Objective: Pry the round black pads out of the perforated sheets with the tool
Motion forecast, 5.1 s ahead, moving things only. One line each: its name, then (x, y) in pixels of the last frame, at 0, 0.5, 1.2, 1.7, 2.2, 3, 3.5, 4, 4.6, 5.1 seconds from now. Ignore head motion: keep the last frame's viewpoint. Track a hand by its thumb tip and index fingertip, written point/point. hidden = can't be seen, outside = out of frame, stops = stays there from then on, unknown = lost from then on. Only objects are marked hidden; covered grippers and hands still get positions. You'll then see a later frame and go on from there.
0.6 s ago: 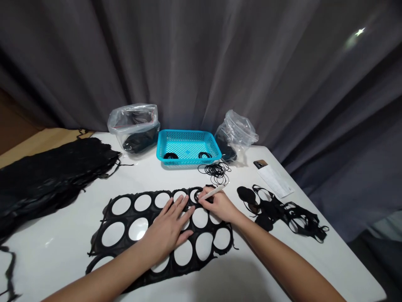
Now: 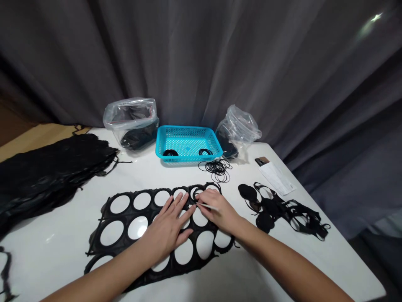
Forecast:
white pen-shaped tool: (208, 206) (213, 197) (211, 175) (194, 196) (189, 213) (199, 206) (197, 220) (199, 224) (223, 186) (232, 166)
small bunch of thin black rings: (197, 194) (196, 194) (196, 178) (178, 197) (178, 199) (178, 211) (178, 223) (179, 222) (203, 183) (217, 171)
left hand: (189, 226)/(197, 207) (188, 227)/(197, 207) (182, 227)/(186, 204) (175, 233)/(177, 210) (174, 231)/(177, 210) (169, 260)/(179, 237) (170, 261)/(180, 236) (169, 260)/(180, 236) stops
right hand: (199, 206)/(197, 207) (199, 202)/(203, 206) (199, 180)/(203, 184) (180, 204)/(183, 208) (179, 213)/(177, 216) (184, 215)/(186, 217) (183, 231)/(186, 236) (183, 230)/(185, 236) (210, 182)/(208, 184) (219, 170)/(223, 174)

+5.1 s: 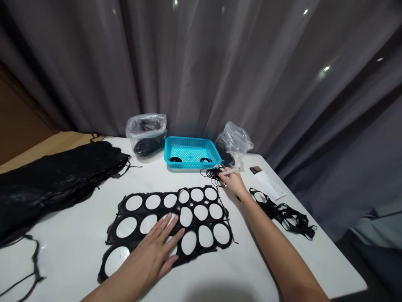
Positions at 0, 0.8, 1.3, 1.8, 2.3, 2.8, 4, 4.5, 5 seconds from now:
white pen-shaped tool: (231, 171) (213, 249) (211, 250) (236, 200) (225, 234) (229, 233) (187, 249) (187, 271) (187, 214)
small bunch of thin black rings: hidden hidden hidden (220, 188) (209, 236) (208, 235) (173, 251) (172, 236) (171, 222)
left hand: (175, 251)/(186, 231) (174, 286)/(191, 260) (174, 284)/(192, 261) (169, 285)/(190, 264) (193, 274)/(208, 250) (191, 274)/(207, 252) outside/(168, 273) outside/(167, 274) (158, 270)/(167, 240)
right hand: (220, 174)/(223, 178) (195, 258)/(199, 265) (196, 255)/(199, 261) (223, 196)/(220, 198) (209, 242)/(210, 245) (211, 239)/(212, 243) (171, 263)/(174, 269) (178, 249)/(173, 252) (172, 226)/(174, 230)

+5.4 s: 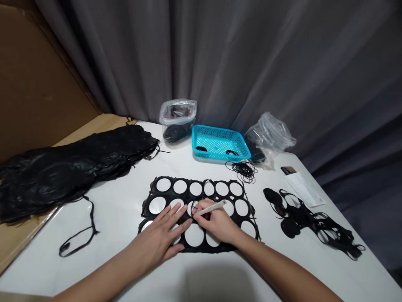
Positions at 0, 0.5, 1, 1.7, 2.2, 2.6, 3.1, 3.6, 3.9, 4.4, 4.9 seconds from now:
white pen-shaped tool: (211, 208) (207, 231) (236, 161) (208, 188) (207, 189) (207, 190) (207, 198) (223, 164) (189, 181) (188, 185) (185, 198)
small bunch of thin black rings: (195, 207) (193, 208) (216, 165) (192, 187) (192, 188) (192, 188) (196, 185) (204, 169) (174, 186) stops
left hand: (183, 243)/(193, 222) (180, 240)/(193, 221) (177, 254)/(190, 224) (183, 220)/(192, 201) (184, 220)/(192, 200) (184, 220)/(192, 200) (181, 219)/(191, 201) (177, 215)/(180, 193) (169, 218)/(174, 198) stops
right hand: (196, 215)/(198, 219) (198, 217)/(193, 219) (222, 163)/(225, 168) (195, 194)/(196, 196) (194, 194)/(196, 198) (195, 194)/(197, 198) (204, 190)/(198, 188) (204, 166)/(212, 168) (175, 190)/(181, 190) (176, 192)/(179, 195) (182, 189)/(178, 191)

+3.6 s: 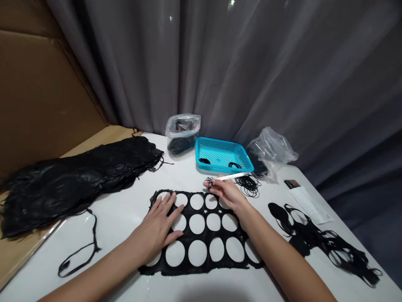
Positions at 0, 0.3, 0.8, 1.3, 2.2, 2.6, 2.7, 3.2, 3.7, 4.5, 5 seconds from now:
white pen-shaped tool: (229, 177) (194, 194) (193, 198) (190, 211) (189, 181) (173, 197) (173, 197) (186, 179) (191, 203) (189, 252) (217, 185)
small bunch of thin black rings: (209, 182) (180, 199) (180, 199) (179, 198) (173, 189) (162, 198) (162, 198) (179, 174) (178, 209) (175, 223) (194, 196)
left hand: (181, 230)/(185, 206) (174, 233)/(179, 211) (174, 233)/(179, 211) (174, 233)/(179, 212) (162, 231)/(162, 212) (160, 232)/(162, 211) (160, 232)/(162, 212) (160, 232)/(162, 213) (166, 258)/(176, 236) (162, 259)/(177, 238) (160, 258)/(168, 233)
right hand: (210, 179)/(218, 181) (180, 203)/(186, 203) (181, 206)/(184, 209) (187, 202)/(184, 205) (170, 191)/(178, 191) (162, 205)/(166, 208) (163, 205)/(165, 208) (185, 176)/(180, 179) (175, 216)/(183, 215) (180, 230)/(175, 232) (198, 189)/(206, 190)

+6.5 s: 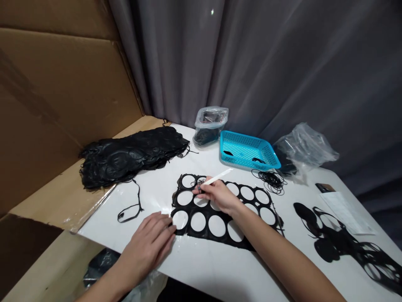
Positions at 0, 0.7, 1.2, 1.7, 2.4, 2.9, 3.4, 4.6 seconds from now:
white pen-shaped tool: (215, 178) (195, 224) (228, 174) (216, 217) (206, 252) (296, 195) hidden (286, 192)
black perforated rubber sheet: (224, 209) (224, 209) (224, 209) (224, 209) (224, 209) (224, 209) (220, 202) (215, 201)
small bunch of thin black rings: (199, 185) (182, 214) (217, 170) (202, 215) (194, 221) (267, 197) (284, 172) (284, 172)
left hand: (172, 234)/(179, 228) (171, 253)/(182, 236) (170, 251)/(179, 239) (185, 253)/(196, 239) (179, 249)/(195, 238) (181, 247)/(192, 230) (219, 196)/(223, 193) (256, 213)/(264, 196)
right hand: (198, 186)/(206, 188) (182, 229)/(184, 236) (215, 174)/(216, 179) (202, 229)/(210, 233) (201, 229)/(197, 232) (273, 194)/(275, 195) (290, 197)/(288, 197) (269, 192)/(271, 196)

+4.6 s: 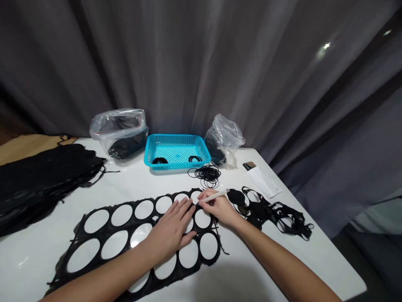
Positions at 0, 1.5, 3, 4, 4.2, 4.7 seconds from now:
white pen-shaped tool: (215, 195) (221, 220) (213, 252) (252, 220) (251, 222) (232, 253)
thin black rubber loops: hidden hidden (203, 221) (224, 221) (223, 224) (216, 237)
left hand: (194, 230)/(198, 207) (192, 254)/(202, 232) (190, 253)/(203, 231) (191, 286)/(209, 260) stops
right hand: (201, 201)/(203, 206) (207, 226)/(207, 231) (203, 238)/(196, 236) (231, 222)/(235, 225) (230, 227)/(234, 228) (212, 256)/(216, 264)

